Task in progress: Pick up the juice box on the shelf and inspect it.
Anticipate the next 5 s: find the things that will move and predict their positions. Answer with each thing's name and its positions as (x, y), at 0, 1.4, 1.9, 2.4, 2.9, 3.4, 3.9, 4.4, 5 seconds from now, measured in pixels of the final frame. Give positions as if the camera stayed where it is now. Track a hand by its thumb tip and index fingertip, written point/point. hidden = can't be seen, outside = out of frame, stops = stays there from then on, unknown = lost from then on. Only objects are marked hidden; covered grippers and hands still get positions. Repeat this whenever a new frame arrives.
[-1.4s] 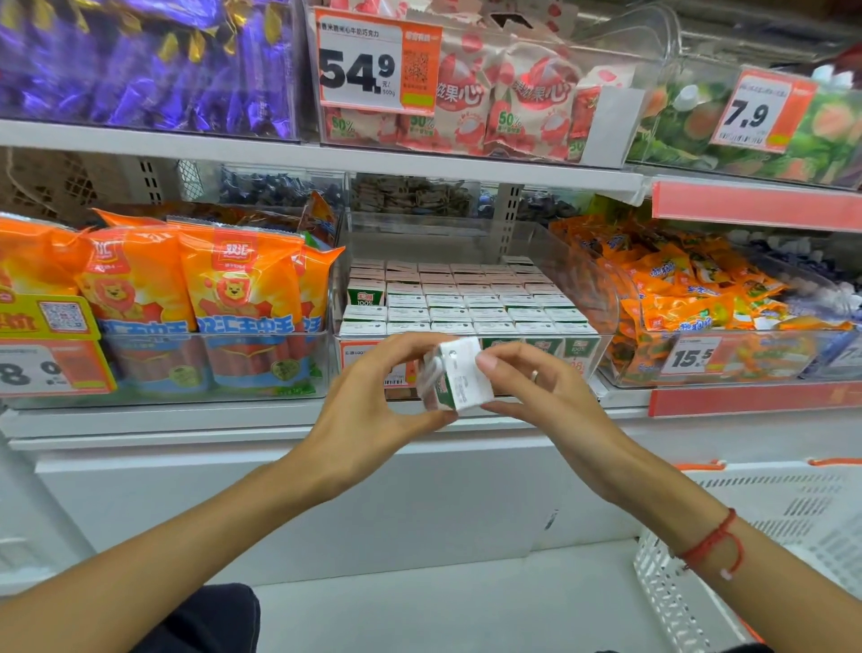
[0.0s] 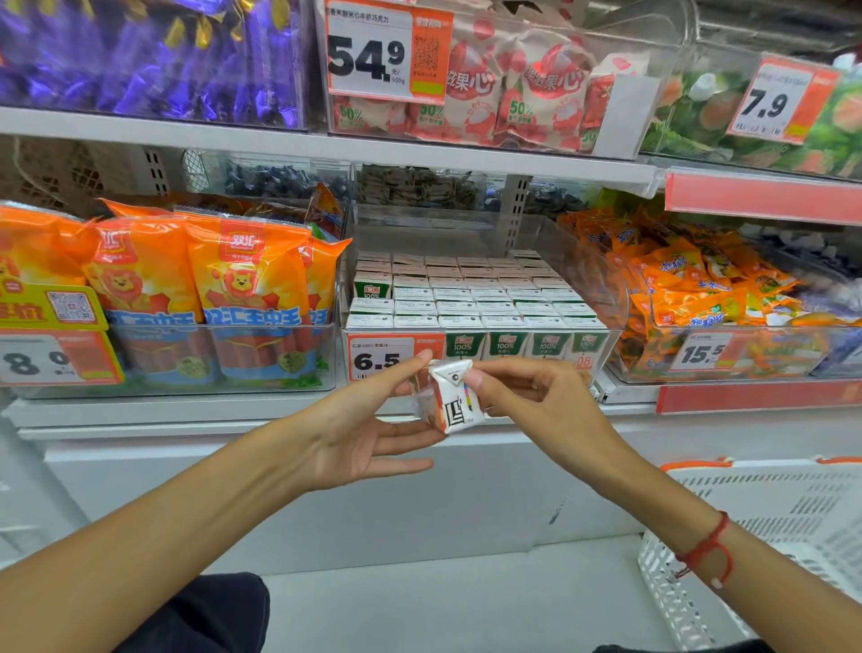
small green and white apple juice box: (448, 394) (459, 361) (408, 255) (371, 257) (368, 292) stops
small green and white apple juice box: (372, 287) (372, 287) (372, 287) (372, 287) (372, 287) (372, 287) (376, 277) (419, 263) (477, 413)
left hand: (437, 355)/(437, 388) (456, 389)/(460, 332) (357, 338)/(347, 285) (353, 342)/(341, 286) (357, 335)/(338, 285) (359, 334)/(342, 281) (358, 330)/(343, 280) (357, 316)/(349, 279) (472, 400)/(474, 394)
right hand: (471, 378)/(453, 368) (451, 394)/(461, 319) (409, 269)/(417, 207) (378, 259)/(376, 229) (380, 288)/(368, 281) (369, 281)/(371, 277) (367, 280)/(369, 266) (432, 238)/(428, 228) (493, 351)/(487, 352)

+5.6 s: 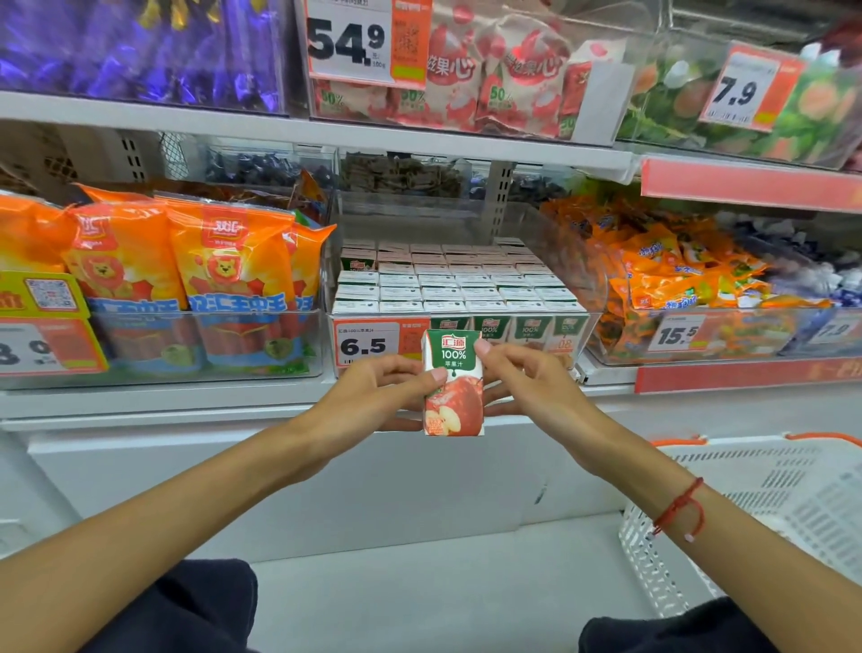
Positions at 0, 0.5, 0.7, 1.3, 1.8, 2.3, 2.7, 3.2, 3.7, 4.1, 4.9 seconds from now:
small green and white apple juice box: (453, 384) (439, 357) (441, 364) (440, 368) (454, 387) (448, 371) (444, 374) (434, 345) (462, 360) (462, 371) (441, 378)
left hand: (443, 368)/(443, 368) (427, 345)/(439, 349) (437, 348)/(439, 338) (444, 359)/(441, 343) (454, 378)/(463, 344) (445, 367)/(450, 352) (430, 365)/(444, 352) (449, 377)/(439, 317) (459, 389)/(462, 311) (472, 364)/(451, 305) (429, 347)/(428, 392)
right hand: (474, 340)/(456, 364) (447, 402)/(450, 351) (437, 415)/(459, 347) (464, 361)/(453, 358) (466, 356)/(458, 356) (464, 369)/(463, 356) (451, 387)/(452, 375) (438, 395)/(438, 341) (489, 336)/(482, 325) (500, 337)/(487, 313) (460, 352)/(450, 347)

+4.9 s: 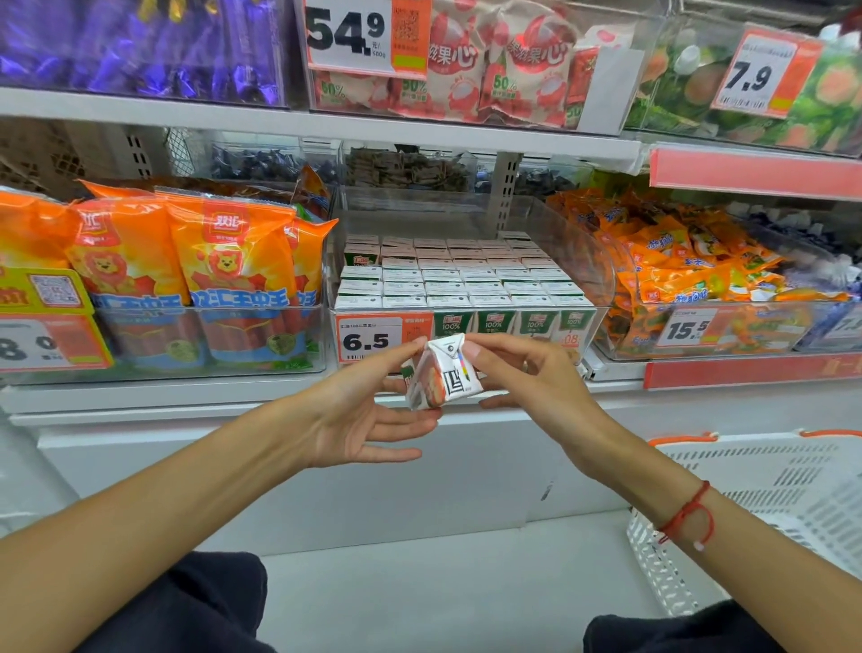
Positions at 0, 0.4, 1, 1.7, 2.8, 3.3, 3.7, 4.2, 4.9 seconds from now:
small green and white apple juice box: (443, 373) (456, 346) (455, 345) (396, 220) (362, 260) stops
small green and white apple juice box: (361, 256) (361, 256) (361, 256) (361, 256) (361, 256) (365, 250) (365, 244) (429, 280) (475, 364)
left hand: (431, 342)/(431, 387) (467, 351)/(422, 298) (452, 350)/(446, 313) (338, 302)/(311, 237) (335, 297)/(323, 261) (332, 296)/(322, 260) (333, 297)/(323, 260) (339, 289)/(333, 262) (464, 346)/(460, 338)
right hand: (462, 347)/(452, 341) (472, 355)/(457, 330) (451, 385)/(464, 317) (384, 241)/(397, 203) (367, 240)/(357, 235) (355, 254)/(356, 245) (354, 237)/(351, 223) (438, 242)/(427, 234) (485, 328)/(467, 342)

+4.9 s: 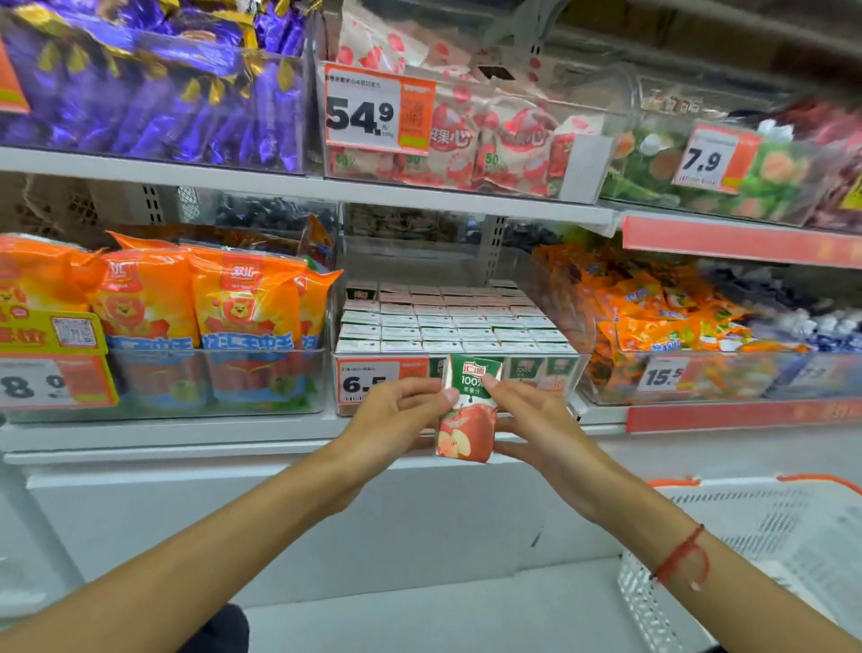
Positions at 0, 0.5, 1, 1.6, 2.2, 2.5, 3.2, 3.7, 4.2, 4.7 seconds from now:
small green and white apple juice box: (469, 408) (443, 394) (435, 412) (446, 401) (440, 410) (435, 395) (441, 395) (445, 393) (464, 391) (455, 385)
left hand: (459, 391)/(454, 383) (429, 377)/(445, 377) (442, 386)/(449, 388) (436, 375)/(451, 379) (436, 393)/(441, 388) (421, 374)/(435, 377) (448, 382)/(446, 380) (443, 416)/(443, 345) (476, 426)/(475, 349) (445, 379)/(434, 340)
right hand: (479, 375)/(461, 388) (453, 425)/(456, 398) (434, 432)/(448, 409) (451, 417)/(442, 407) (421, 433)/(456, 409) (456, 408)/(442, 395) (433, 427)/(449, 386) (462, 386)/(450, 384) (481, 401)/(456, 366) (453, 417)/(467, 362)

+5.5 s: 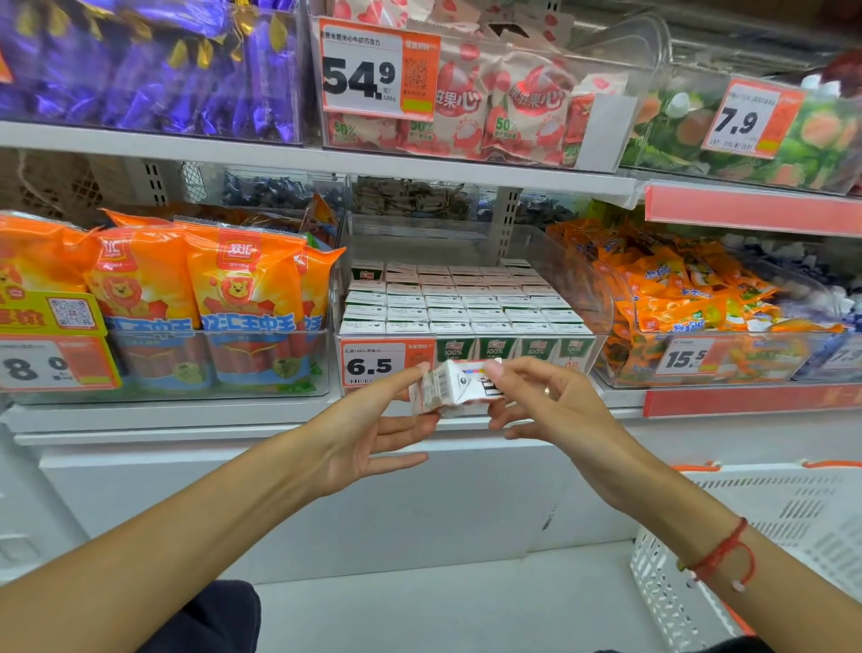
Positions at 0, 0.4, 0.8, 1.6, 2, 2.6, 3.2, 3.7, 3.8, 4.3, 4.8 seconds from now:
small green and white apple juice box: (455, 386) (466, 376) (446, 320) (362, 253) (366, 274) stops
small green and white apple juice box: (368, 272) (368, 272) (368, 272) hidden hidden (369, 261) (370, 234) (458, 346) (468, 378) (475, 392) (459, 378)
left hand: (433, 364)/(431, 391) (455, 360)/(457, 323) (435, 329)/(436, 283) (340, 319)/(331, 280) (336, 316)/(329, 278) (339, 317)/(330, 277) (337, 316)/(328, 280) (388, 319)/(386, 302) (445, 327)/(447, 336) (466, 379)/(472, 373) (448, 363)/(456, 357)
right hand: (490, 368)/(473, 373) (467, 396)/(472, 352) (448, 346)/(450, 292) (368, 265)/(361, 240) (371, 280)/(363, 269) (363, 268)/(360, 261) (373, 233)/(375, 209) (486, 303)/(468, 303) (488, 325)/(473, 332) (494, 347)/(481, 349) (476, 390)/(462, 363)

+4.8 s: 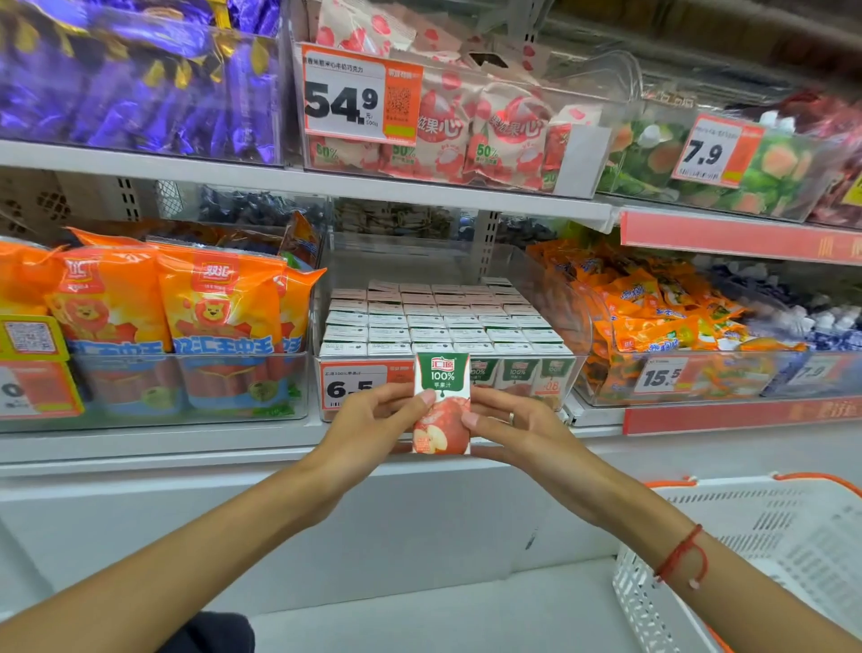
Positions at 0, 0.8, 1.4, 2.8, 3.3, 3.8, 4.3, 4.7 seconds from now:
small green and white apple juice box: (442, 403) (426, 416) (432, 401) (454, 400) (436, 396) (442, 394) (459, 402) (473, 399)
left hand: (430, 387)/(438, 380) (432, 392)/(430, 388) (422, 374)/(436, 370) (438, 423)/(448, 371) (422, 378)/(413, 340) (430, 380)/(437, 358) (444, 388)/(434, 399) (486, 458)/(450, 338)
right hand: (458, 414)/(444, 386) (424, 436)/(434, 390) (447, 425)/(448, 382) (469, 433)/(472, 385) (457, 420)/(456, 348) (470, 408)/(454, 363) (485, 376)/(462, 393) (475, 397)/(449, 406)

